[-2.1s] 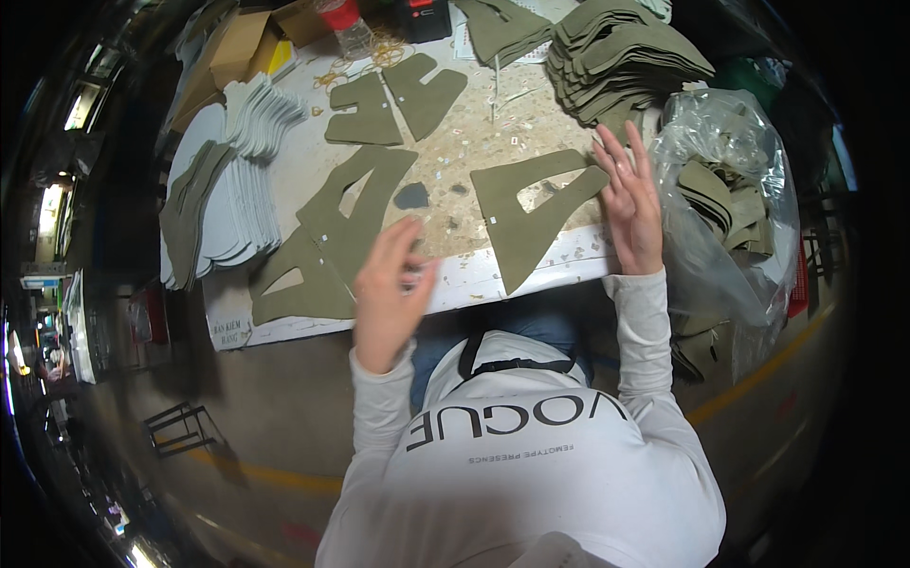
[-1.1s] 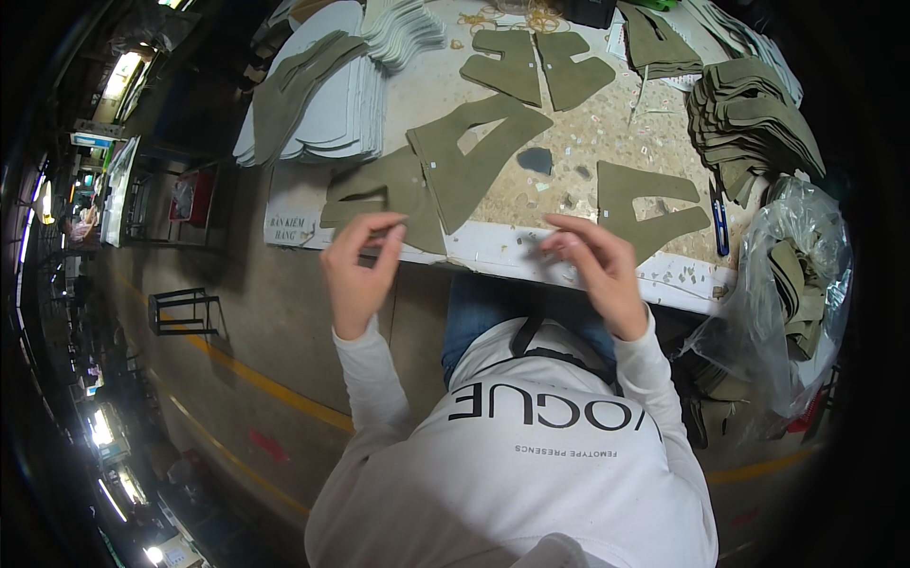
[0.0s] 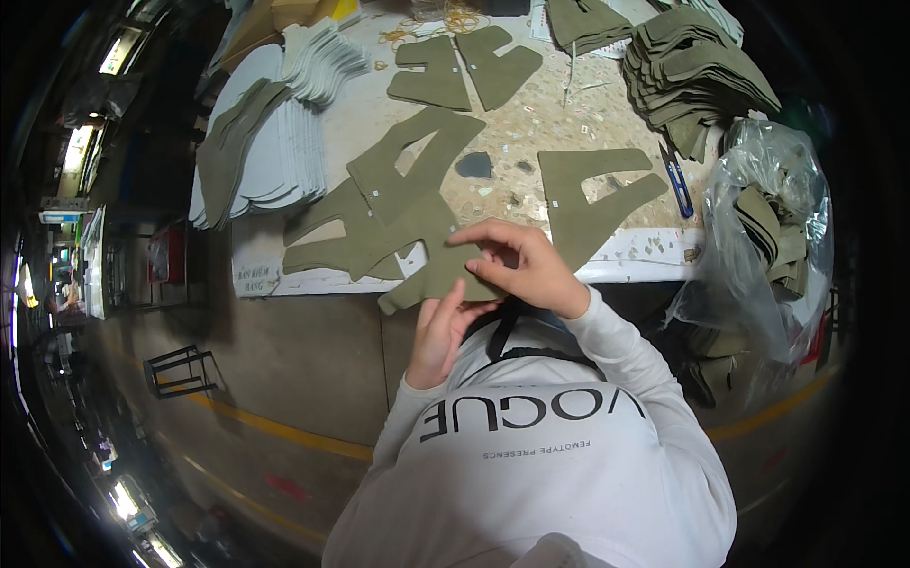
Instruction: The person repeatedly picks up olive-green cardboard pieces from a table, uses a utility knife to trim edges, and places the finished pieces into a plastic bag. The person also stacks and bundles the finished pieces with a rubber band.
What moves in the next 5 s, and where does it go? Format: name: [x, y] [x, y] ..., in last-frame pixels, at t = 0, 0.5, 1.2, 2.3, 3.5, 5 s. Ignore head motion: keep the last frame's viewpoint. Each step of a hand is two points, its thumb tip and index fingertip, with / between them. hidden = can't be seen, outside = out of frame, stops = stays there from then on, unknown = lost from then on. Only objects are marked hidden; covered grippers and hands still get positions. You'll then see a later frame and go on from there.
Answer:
large olive-green forked piece: [572, 209] [572, 209] [569, 206] [564, 218] [564, 227] [564, 227]
large olive-green forked piece: [445, 256] [499, 216] [509, 213] [511, 221] [513, 205] [516, 224]
left hand: [449, 278]/[469, 257] [364, 210]/[415, 170] [542, 295]/[548, 273] [537, 299]/[543, 284] [439, 270]/[403, 206] [434, 80]/[415, 54]
right hand: [474, 266]/[456, 240] [530, 256]/[523, 208] [574, 284]/[573, 252] [563, 290]/[560, 269] [435, 279]/[439, 229] [522, 63]/[532, 51]

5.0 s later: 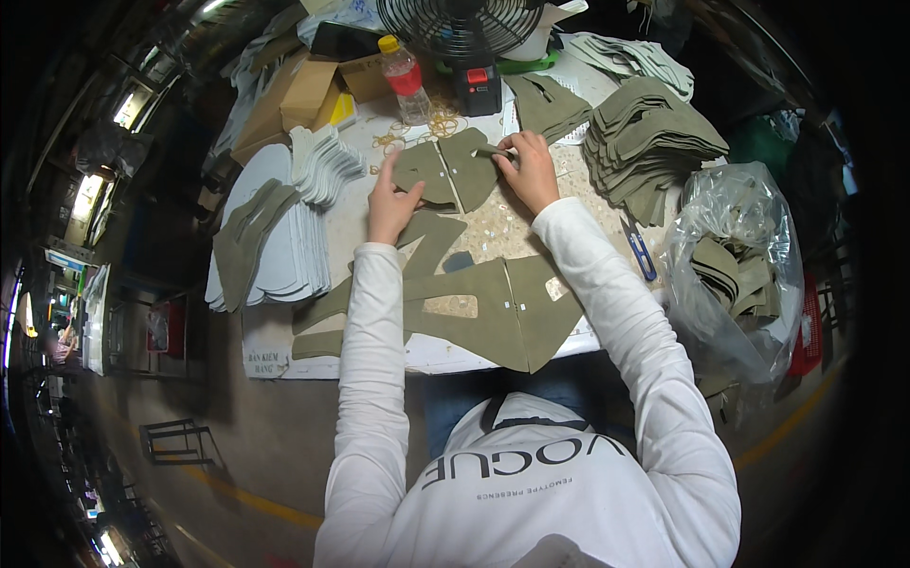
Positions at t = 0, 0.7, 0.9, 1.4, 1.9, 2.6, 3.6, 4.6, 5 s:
large olive-green forked piece: [539, 305] [539, 305] [539, 305] [539, 305] [552, 313] [543, 310] [378, 360] [497, 348] [470, 327]
large olive-green forked piece: [493, 308] [493, 308] [493, 308] [493, 308] [493, 308] [493, 308] [487, 326] [566, 314] [566, 313]
small olive-green notched piece: [428, 173] [396, 311] [439, 274] [488, 310] [492, 313] [478, 286] [500, 318] [568, 306] [561, 305]
small olive-green notched piece: [469, 166] [607, 284] [561, 264] [542, 300] [538, 304] [535, 293] [370, 322] [500, 311] [465, 309]
left hand: [421, 183]/[405, 158] [369, 291]/[382, 269] [430, 302]/[419, 261] [494, 352]/[477, 313] [476, 355]/[472, 335] [522, 309]/[520, 282] [340, 355]/[328, 294] [462, 336]/[480, 267] [448, 336]/[452, 285]
right hand: [496, 160]/[504, 148] [601, 240]/[585, 218] [583, 278]/[586, 226] [559, 337]/[569, 291] [553, 365]/[557, 315] [545, 357]/[543, 336] [525, 288]/[517, 255] [586, 314]/[581, 286] [586, 318]/[583, 279]

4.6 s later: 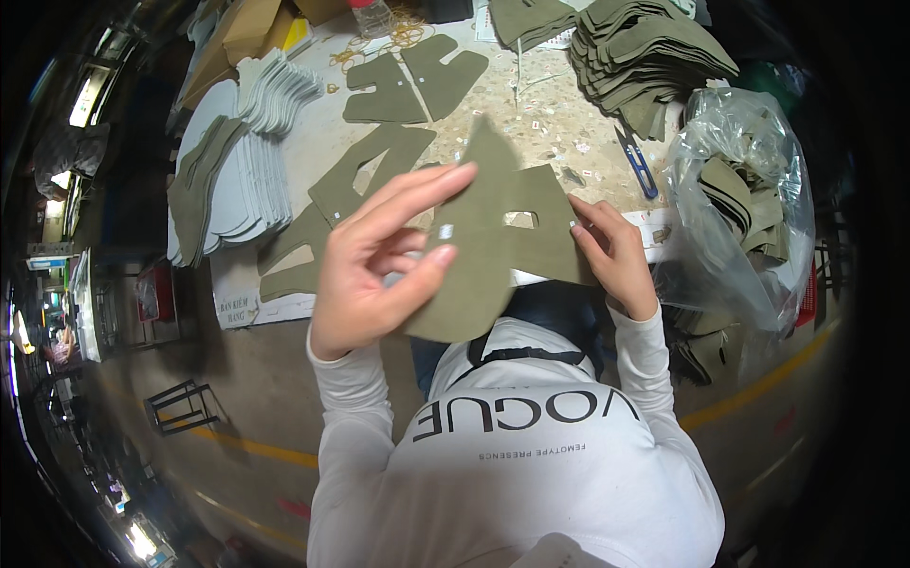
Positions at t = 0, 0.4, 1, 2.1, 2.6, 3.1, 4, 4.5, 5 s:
large olive-green forked piece: [469, 273] [450, 244] [434, 256] [425, 264] [416, 290] [416, 282] [182, 205] [196, 220] hidden
large olive-green forked piece: [556, 231] [555, 231] [658, 199] [631, 197] [440, 241] [428, 252] [181, 184] [196, 196] [189, 188]
small olive-green notched piece: [473, 227] [439, 228] [431, 239] [427, 245] [417, 250] hidden hidden hidden hidden
left hand: [429, 259]/[445, 175] [422, 259]/[423, 202] [416, 289]/[399, 240] [417, 276]/[415, 234] [410, 268]/[410, 235] [416, 263]/[405, 227] [180, 188]/[171, 163] [184, 221]/[169, 204] [353, 207]/[329, 208]
right hand: [578, 232]/[572, 201] [579, 237]/[574, 193] [674, 199]/[657, 140] [647, 193]/[630, 145] [452, 264]/[439, 209] [457, 214]/[441, 185] [529, 168]/[515, 151] [528, 173]/[514, 158] [522, 180]/[509, 166]

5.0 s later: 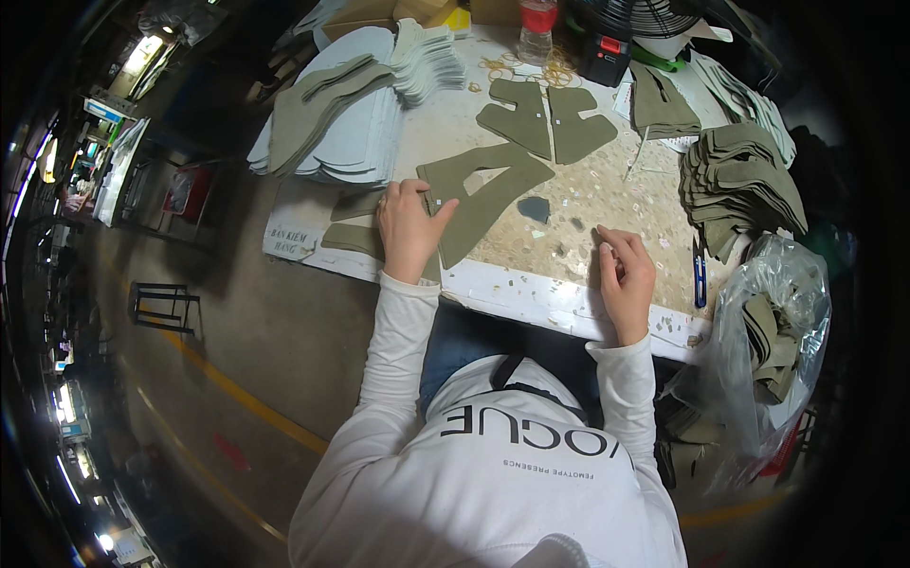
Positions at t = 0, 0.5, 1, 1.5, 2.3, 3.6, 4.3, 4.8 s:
large olive-green forked piece: [458, 196] [472, 196] [586, 254] [599, 272] [606, 255] [605, 267] stops
large olive-green forked piece: [377, 224] [377, 224] [377, 224] [377, 224] [408, 227] [411, 233] [485, 264] [545, 258]
left hand: [448, 201]/[426, 191] [465, 213]/[455, 179] [568, 280]/[570, 216] [500, 260]/[506, 231] [416, 268]/[419, 255] [401, 255]/[403, 251] [390, 251]/[433, 217] [447, 254]/[437, 229]
right hand: [606, 247]/[600, 230] [509, 268]/[498, 260] [691, 239]/[630, 197] [738, 282]/[726, 243] [585, 298]/[580, 279] [509, 286]/[505, 250] [501, 306]/[509, 242] [581, 324]/[588, 289]

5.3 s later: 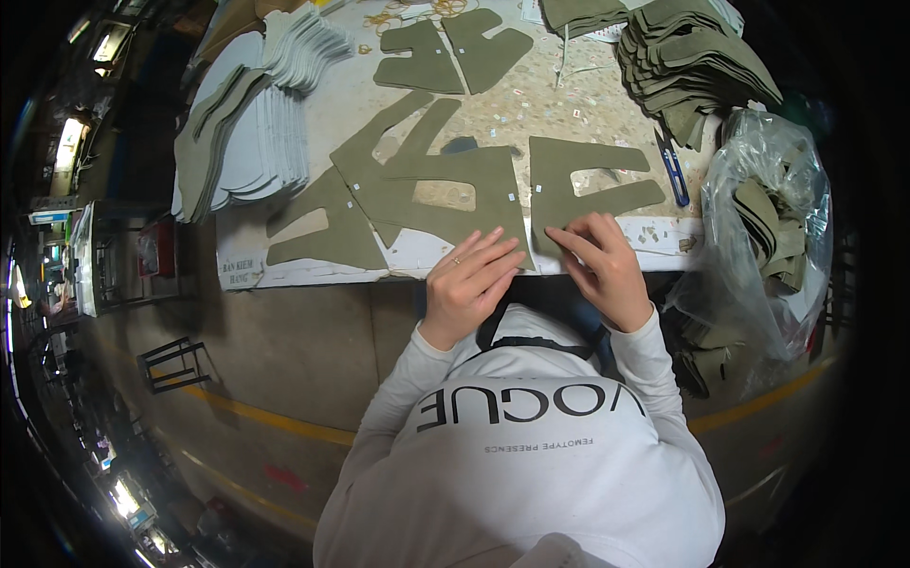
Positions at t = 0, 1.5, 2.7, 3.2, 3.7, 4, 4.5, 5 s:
large olive-green forked piece: [557, 190] [554, 208] [554, 208] [554, 208] [554, 208] [556, 234] [555, 211] [446, 230]
small olive-green notched piece: [424, 58] [425, 61] [384, 190] [499, 187] [499, 214] [502, 214] [494, 180] [494, 180]
small olive-green notched piece: [482, 50] [480, 50] [660, 187] [566, 188] [554, 211] [555, 212] [556, 196] [452, 201]
left hand: [509, 270]/[519, 253] [398, 71]/[375, 62] [350, 156]/[362, 132] [489, 238]/[473, 192] [488, 270]/[474, 223] [489, 272]/[482, 237] [507, 215]/[518, 192] [426, 226]/[443, 171]
right hand: [566, 258]/[553, 233] [509, 49]/[530, 40] [665, 137]/[647, 118] [581, 231]/[590, 188] [570, 265]/[583, 213] [571, 263]/[580, 217] [570, 281]/[565, 241] [598, 250]/[589, 228]

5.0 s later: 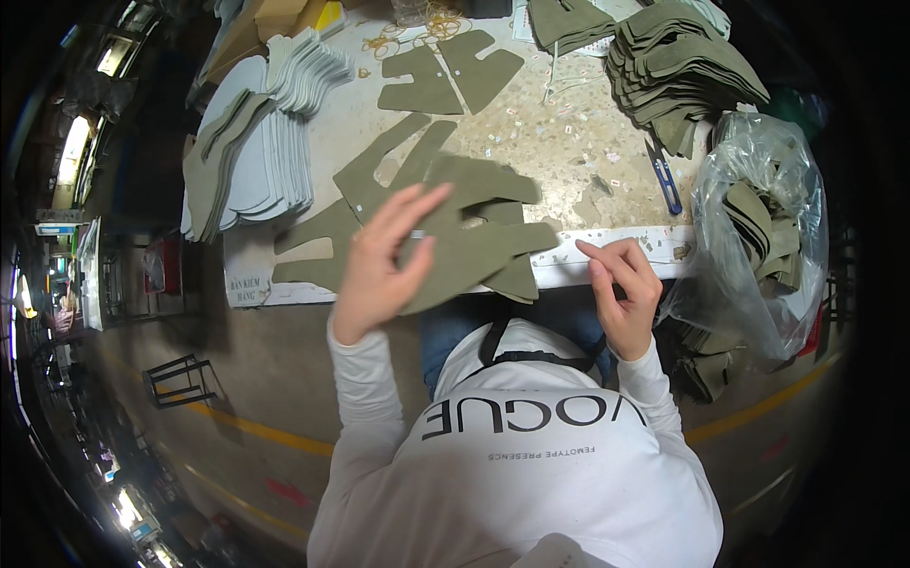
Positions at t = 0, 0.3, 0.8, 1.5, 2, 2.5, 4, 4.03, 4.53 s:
large olive-green forked piece: [445, 248] [406, 245] [413, 249] [420, 259] [420, 259] [423, 262] [438, 272] [437, 265] [229, 133]
large olive-green forked piece: [509, 263] [509, 263] [542, 240] [615, 207] [541, 229] [556, 232] [438, 247] [439, 240] [215, 107]
small olive-green notched piece: [490, 198] [490, 198] [535, 218] [536, 216] [537, 215] [551, 218] hidden hidden hidden
small olive-green notched piece: [449, 220] [407, 223] [413, 228] [419, 242] [419, 242] [422, 245] hidden hidden hidden
left hand: [425, 245]/[440, 192] [393, 250]/[394, 206] [400, 254]/[397, 212] [387, 276]/[380, 251] [376, 274]/[376, 253] [406, 273]/[405, 237] [420, 271]/[430, 226] [419, 266]/[433, 219] [203, 128]/[205, 72]
right hand: [592, 262]/[583, 241] [556, 235]/[551, 191] [561, 253]/[545, 205] [641, 199]/[610, 134] [558, 225]/[541, 180] [576, 230]/[561, 183] [531, 170]/[519, 145] [539, 165]/[528, 140] [548, 173]/[535, 153]

